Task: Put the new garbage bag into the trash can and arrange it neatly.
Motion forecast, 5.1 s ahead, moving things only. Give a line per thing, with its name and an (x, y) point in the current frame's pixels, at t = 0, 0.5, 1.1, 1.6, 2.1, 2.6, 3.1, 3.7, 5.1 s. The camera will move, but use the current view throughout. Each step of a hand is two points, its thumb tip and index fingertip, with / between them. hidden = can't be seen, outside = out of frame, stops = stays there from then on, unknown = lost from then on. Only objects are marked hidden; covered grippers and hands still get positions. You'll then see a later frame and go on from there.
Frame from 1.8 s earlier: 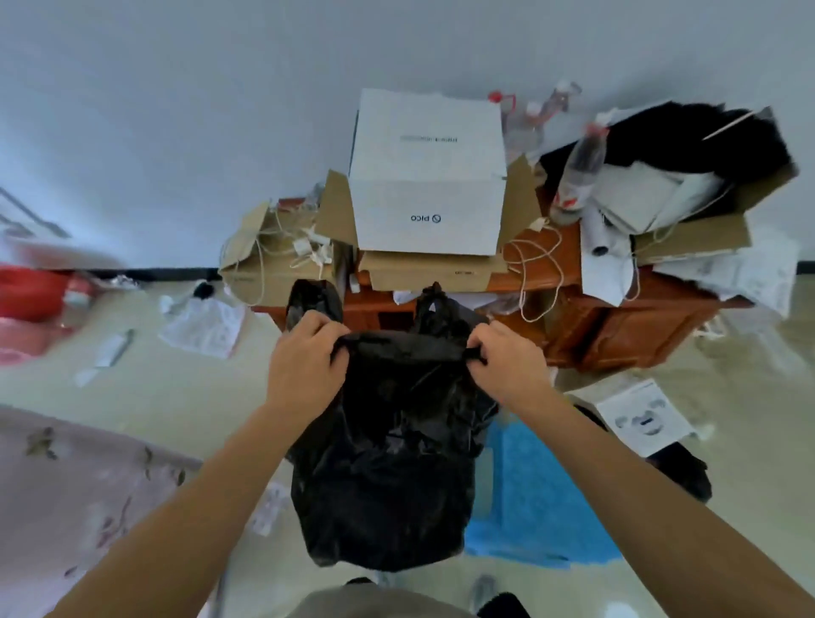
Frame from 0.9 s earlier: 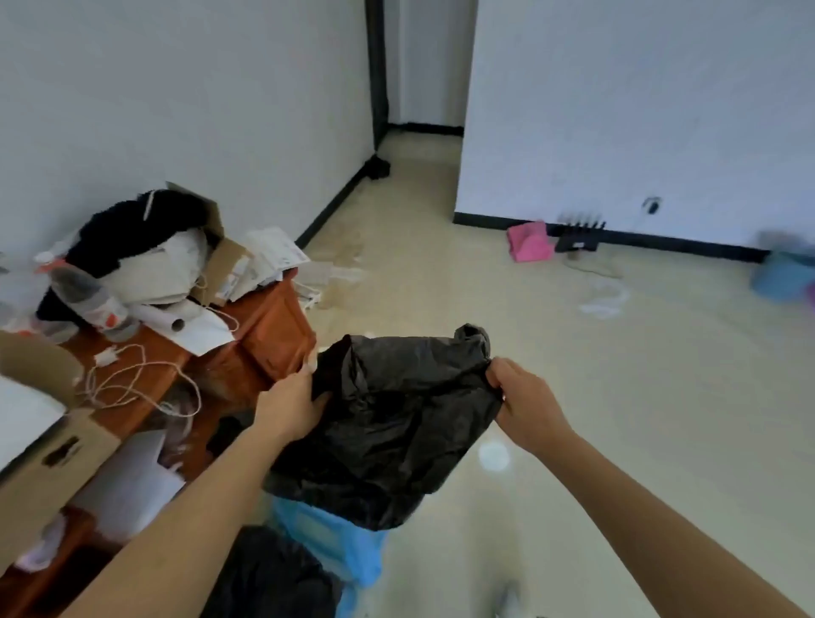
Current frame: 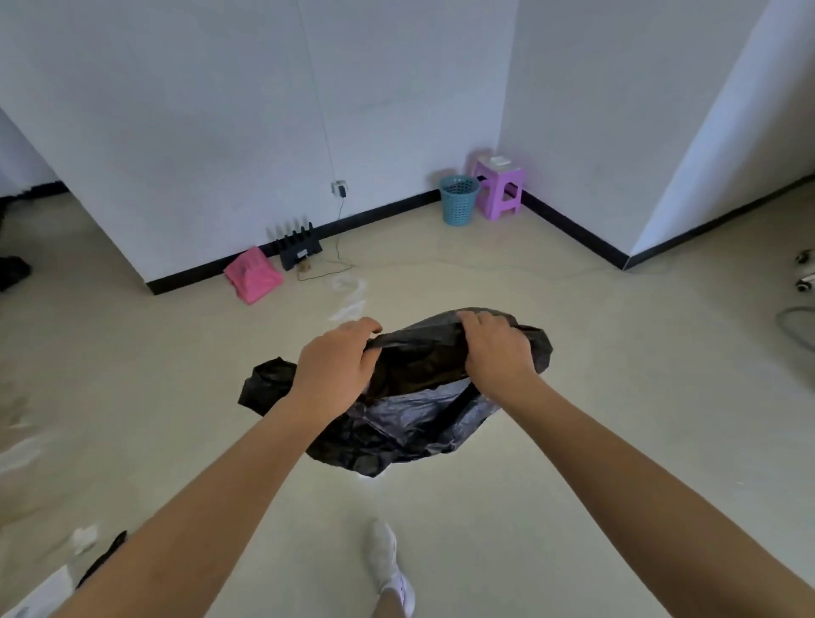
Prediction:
empty black garbage bag: (407, 392) (421, 229) (470, 112) (444, 109) (460, 91) (463, 130) (454, 186) (455, 187) (431, 183)
blue plastic trash can: (458, 200) (458, 200) (458, 200) (458, 200) (458, 200) (458, 200) (458, 200) (460, 202) (435, 189)
left hand: (381, 343)/(379, 327) (385, 196)/(371, 201) (458, 84)/(457, 79) (423, 90)/(419, 95) (448, 88)/(453, 86) (447, 131)/(450, 132) (442, 184)/(444, 184) (447, 187)/(449, 186) (418, 174)/(415, 179)
right hand: (473, 347)/(462, 311) (480, 190)/(488, 179) (498, 93)/(498, 88) (477, 88)/(477, 94) (479, 76)/(478, 80) (472, 129)/(471, 131) (457, 191)/(462, 196) (471, 185)/(474, 185) (450, 175)/(451, 179)

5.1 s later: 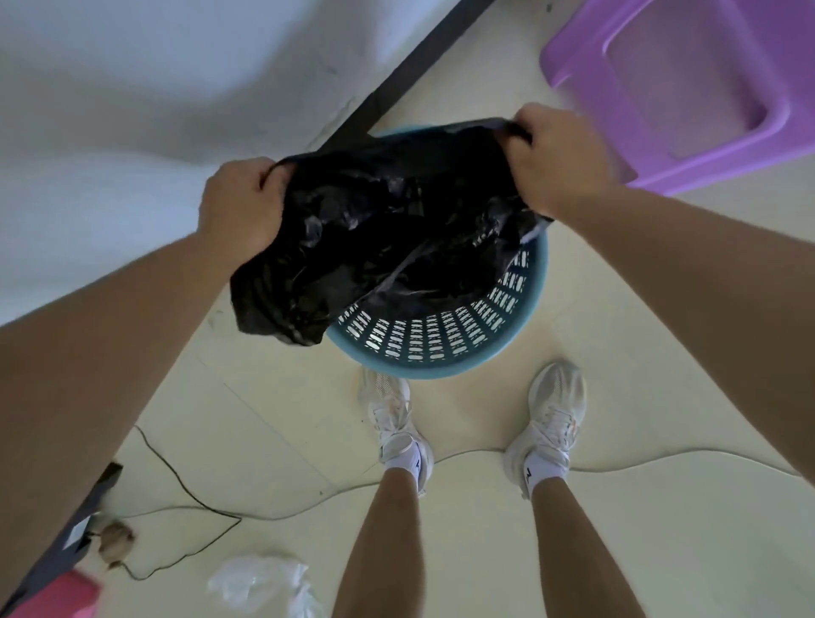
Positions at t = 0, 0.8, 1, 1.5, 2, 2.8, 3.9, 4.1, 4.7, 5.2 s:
empty black garbage bag: (395, 223) (490, 293) (486, 290) (534, 201) (572, 211) (549, 221) (536, 212) (551, 212) (520, 257) (501, 242)
blue plastic trash can: (433, 299) (504, 374) (504, 373) (546, 300) (611, 327) (611, 327) (611, 327) (601, 235) (551, 278) (522, 258)
left hand: (287, 161)/(281, 189) (364, 244)/(356, 266) (406, 304)/(347, 305) (424, 261)/(431, 277) (500, 179)/(421, 218) (460, 352)/(455, 358) (389, 246)/(365, 227) (518, 205)/(520, 135) (455, 239)/(405, 197) (488, 369)/(457, 345)
right hand: (508, 127)/(513, 136) (612, 227)/(636, 221) (580, 254)/(622, 252) (711, 230)/(698, 226) (759, 228)/(764, 301) (686, 292)/(660, 305) (661, 339)/(697, 311) (628, 269)/(693, 231) (644, 238)/(642, 252) (607, 349)/(651, 312)

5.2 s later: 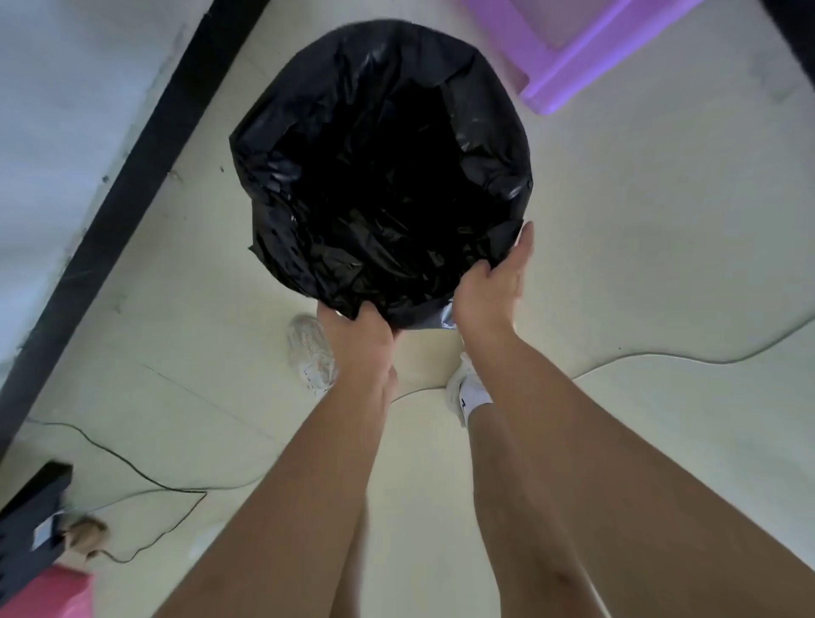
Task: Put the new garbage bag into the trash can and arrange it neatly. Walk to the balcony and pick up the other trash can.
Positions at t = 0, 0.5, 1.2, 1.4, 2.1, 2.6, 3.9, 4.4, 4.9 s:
empty black garbage bag: (386, 172) (394, 117) hidden hidden hidden hidden hidden hidden hidden
blue plastic trash can: (392, 185) (399, 130) hidden hidden hidden hidden hidden hidden hidden
left hand: (372, 309)/(343, 289) (320, 232)/(255, 206) unknown
right hand: (489, 268)/(531, 223) (516, 196)/(589, 159) unknown

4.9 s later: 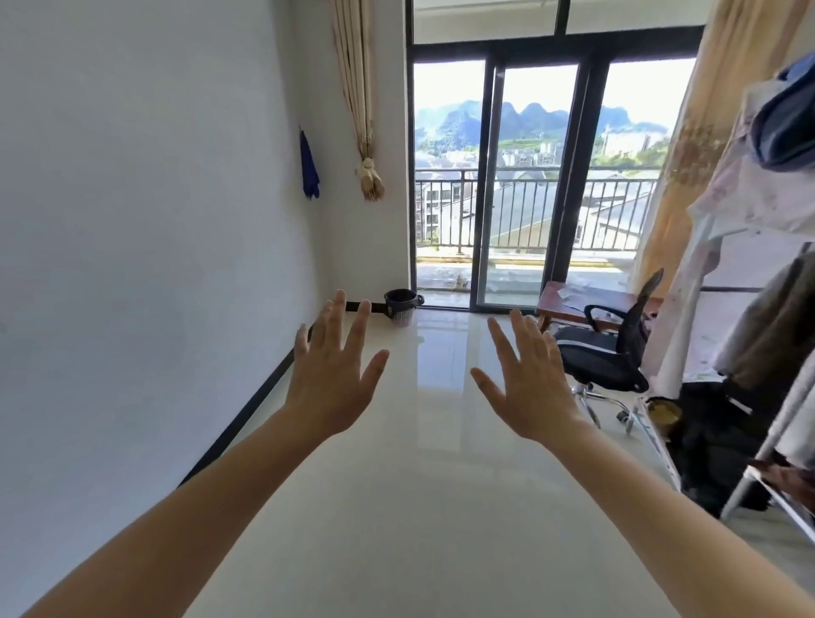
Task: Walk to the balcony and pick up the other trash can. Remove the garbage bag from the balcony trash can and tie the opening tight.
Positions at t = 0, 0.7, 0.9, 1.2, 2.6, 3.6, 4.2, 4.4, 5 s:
pink plastic trash can: (401, 311) (401, 311) (401, 311) (401, 311) (401, 311) (401, 303) (396, 294) stops
left hand: (380, 350)/(361, 303) (382, 225)/(371, 209) (394, 222)/(385, 210) (395, 204)/(388, 193) (386, 222)/(382, 220) (384, 304)/(387, 311) (392, 289)/(391, 290) (395, 289)/(396, 288) (401, 286)/(403, 285)
right hand: (478, 369)/(498, 318) (423, 238)/(430, 214) (425, 231)/(432, 211) (424, 211)/(429, 197) (407, 228)/(413, 223) (416, 296)/(416, 303) (409, 299)/(411, 301) stops

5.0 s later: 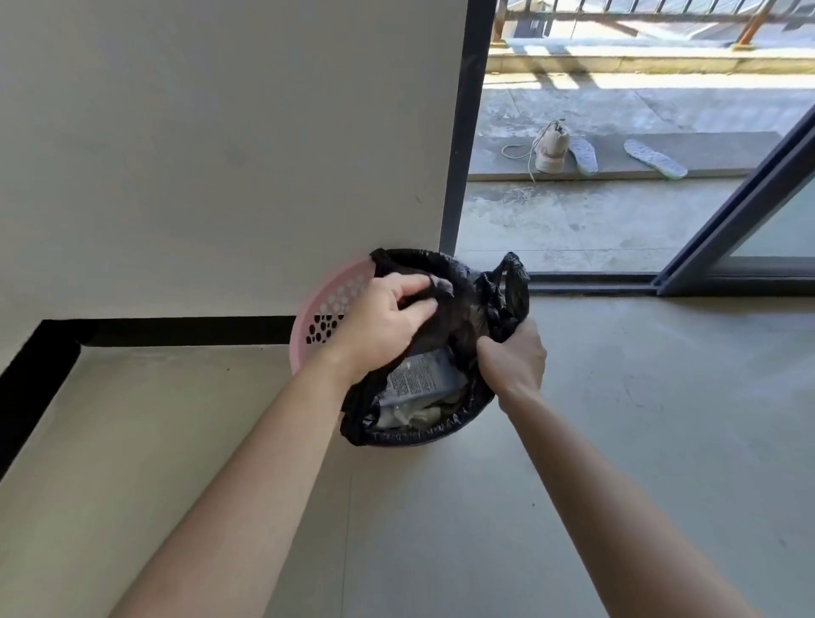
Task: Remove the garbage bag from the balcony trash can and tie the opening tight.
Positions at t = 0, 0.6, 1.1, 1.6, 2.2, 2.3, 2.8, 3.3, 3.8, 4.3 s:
pink plastic trash can: (388, 350) (449, 421) (511, 386) stops
black garbage bag with trash: (430, 350) (435, 343) (499, 361) (530, 369) (515, 336) (513, 336) (495, 326) (512, 327) (477, 333) (474, 357)
left hand: (436, 299)/(446, 285) (397, 242)/(379, 218) (472, 357)/(397, 267) (563, 462)/(528, 320) (374, 270)/(379, 277) (374, 272)/(376, 266) (340, 220)/(364, 214) (509, 348)/(400, 254) (369, 208)/(375, 242) (411, 242)/(395, 250)
right hand: (484, 340)/(497, 328) (514, 251)/(524, 264) (535, 269)/(546, 276) (572, 271)/(571, 279) (602, 328)/(598, 325) (615, 321)/(616, 329) (596, 204)/(594, 226) (536, 295)/(605, 283) (521, 241)/(532, 261) (474, 311)/(474, 285)

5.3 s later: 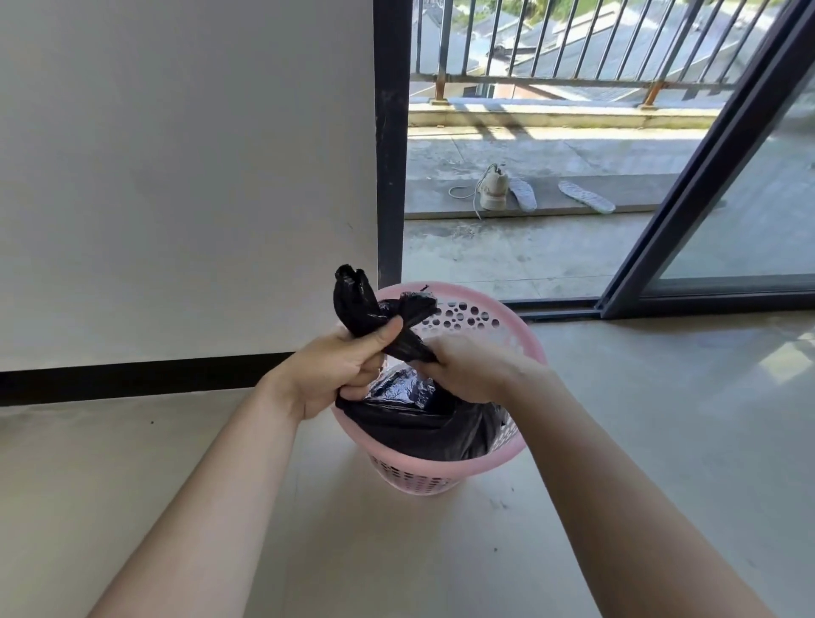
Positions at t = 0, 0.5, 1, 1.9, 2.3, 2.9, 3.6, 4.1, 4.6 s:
black garbage bag with trash: (427, 408) (436, 396) (425, 392) (410, 398) (424, 397) (438, 392) (435, 394) (425, 393) (432, 396)
left hand: (405, 325)/(370, 352) (413, 321)/(402, 354) (366, 306)/(378, 303) (330, 307)/(345, 296) (349, 298)/(369, 323) (293, 323)/(298, 336) (356, 289)/(359, 286) (403, 347)/(332, 307) (390, 327)/(392, 346)
right hand: (412, 360)/(427, 377) (460, 300)/(439, 342) (426, 341)/(425, 339) (408, 375)/(400, 377) (447, 285)/(423, 288) (585, 335)/(580, 338) (455, 303)/(485, 323) (450, 330)/(454, 328) (456, 334)/(449, 330)

